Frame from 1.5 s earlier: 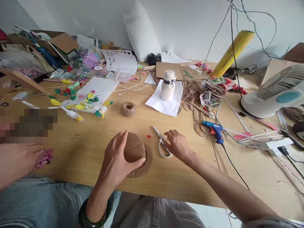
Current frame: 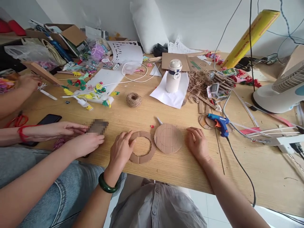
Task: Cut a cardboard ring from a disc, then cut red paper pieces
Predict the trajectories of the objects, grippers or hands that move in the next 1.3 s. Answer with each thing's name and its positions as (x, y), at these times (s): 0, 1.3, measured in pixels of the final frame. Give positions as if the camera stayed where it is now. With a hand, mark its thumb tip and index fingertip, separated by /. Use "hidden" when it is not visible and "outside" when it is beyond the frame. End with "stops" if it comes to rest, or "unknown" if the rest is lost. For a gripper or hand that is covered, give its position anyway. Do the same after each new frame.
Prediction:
cardboard ring: (141, 146) (188, 117)
left hand: (133, 140)/(133, 132) (180, 150)/(180, 130)
right hand: (190, 134)/(185, 130) (198, 117)/(197, 121)

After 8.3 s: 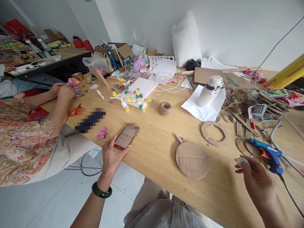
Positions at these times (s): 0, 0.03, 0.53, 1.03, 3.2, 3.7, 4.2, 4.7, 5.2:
red-edged smartphone: (126, 137) (126, 137) (123, 140) stops
small white tissue wad: (241, 162) (241, 162) (236, 157) (211, 149) (189, 129) (191, 128) (202, 145) (199, 153) (216, 164)
dark utility knife blade: hidden hidden hidden hidden hidden (272, 124) (242, 141) (223, 150) (243, 171)
left hand: (129, 145)/(117, 135) (129, 145)/(117, 135) (149, 143)/(143, 132) (215, 145)/(212, 145) (187, 126)/(186, 125) (189, 127)/(188, 126) (200, 142)/(198, 139) (197, 150)/(197, 148) (216, 163)/(212, 152)

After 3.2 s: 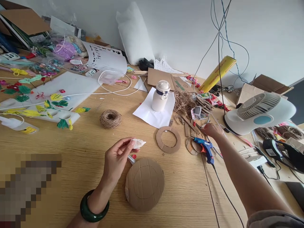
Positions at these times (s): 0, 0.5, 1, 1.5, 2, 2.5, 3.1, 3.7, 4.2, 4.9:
small white tissue wad: (138, 144) (141, 142) (150, 167) (144, 184) (164, 189) (179, 182) (179, 192) (170, 183) (171, 181) (168, 169)
dark utility knife blade: hidden (205, 121) (185, 155) (168, 174) (187, 190) (204, 210) (192, 192) (185, 174) (179, 167) hidden
left hand: (135, 141)/(135, 139) (137, 142)/(138, 139) (145, 166)/(146, 158) (140, 183)/(143, 175) (163, 191)/(161, 172) (180, 181)/(179, 170) (174, 186)/(182, 183) (166, 179)/(171, 180) (171, 186)/(167, 172) (175, 188)/(176, 181)

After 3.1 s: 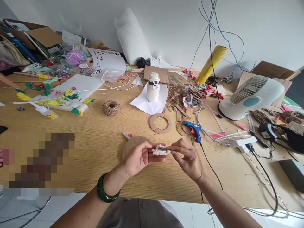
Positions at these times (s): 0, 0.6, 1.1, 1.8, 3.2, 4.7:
small white tissue wad: (161, 151) (154, 145) (154, 144) (154, 138) (143, 159) (142, 150)
dark utility knife blade: (170, 149) (166, 139) (161, 134) hidden (134, 151) (136, 141)
left hand: (156, 147)/(164, 146) (151, 142)/(155, 144) (153, 145)/(152, 138) (156, 145)/(159, 145) (140, 168)/(140, 161) (142, 150)/(141, 153)
right hand: (171, 151)/(165, 149) (160, 143)/(160, 148) (152, 146)/(149, 138) (155, 141)/(152, 138) (143, 161)/(142, 161) (142, 151)/(143, 149)

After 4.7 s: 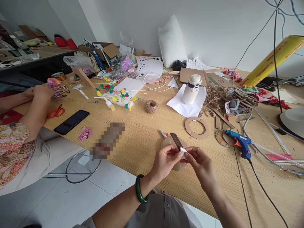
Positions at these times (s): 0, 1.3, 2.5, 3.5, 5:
cardboard disc: (173, 154) (175, 154) (179, 159) (180, 162) (180, 162)
small white tissue wad: (183, 152) (269, 161) (207, 154) (195, 139) (188, 139)
dark utility knife blade: (177, 142) (269, 148) (201, 144) (191, 129) (185, 126)
left hand: (184, 153)/(181, 155) (177, 173)/(184, 142) (182, 153)/(181, 141) (197, 140)/(199, 144) (189, 138)/(188, 142)
right hand: (184, 153)/(182, 151) (268, 160)/(259, 161) (207, 153)/(203, 156) (196, 140)/(190, 138) (200, 143)/(189, 140)

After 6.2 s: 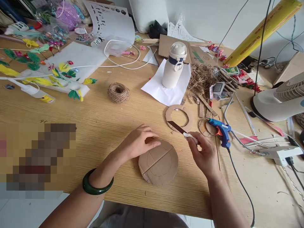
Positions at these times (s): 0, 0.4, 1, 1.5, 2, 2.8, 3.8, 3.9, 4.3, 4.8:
cardboard disc: (158, 162) (159, 161) (161, 158) (161, 156) (160, 157) stops
small white tissue wad: (190, 137) (181, 136) (186, 134) (189, 132) (194, 131) (189, 149) (189, 152) stops
dark utility knife blade: (178, 128) (174, 127) (180, 124) (183, 122) (187, 121) (177, 142) (179, 144) stops
left hand: (161, 143)/(161, 138) (156, 148)/(156, 142) (159, 144)/(156, 144) (157, 138)/(160, 133) (160, 143)/(162, 135) (160, 152)/(160, 121) (162, 167)/(170, 138) stops
right hand: (188, 138)/(185, 137) (180, 136)/(178, 137) (187, 132)/(183, 138) (189, 133)/(185, 136) (194, 131)/(192, 135) (191, 152)/(187, 151) (191, 153)/(189, 157) stops

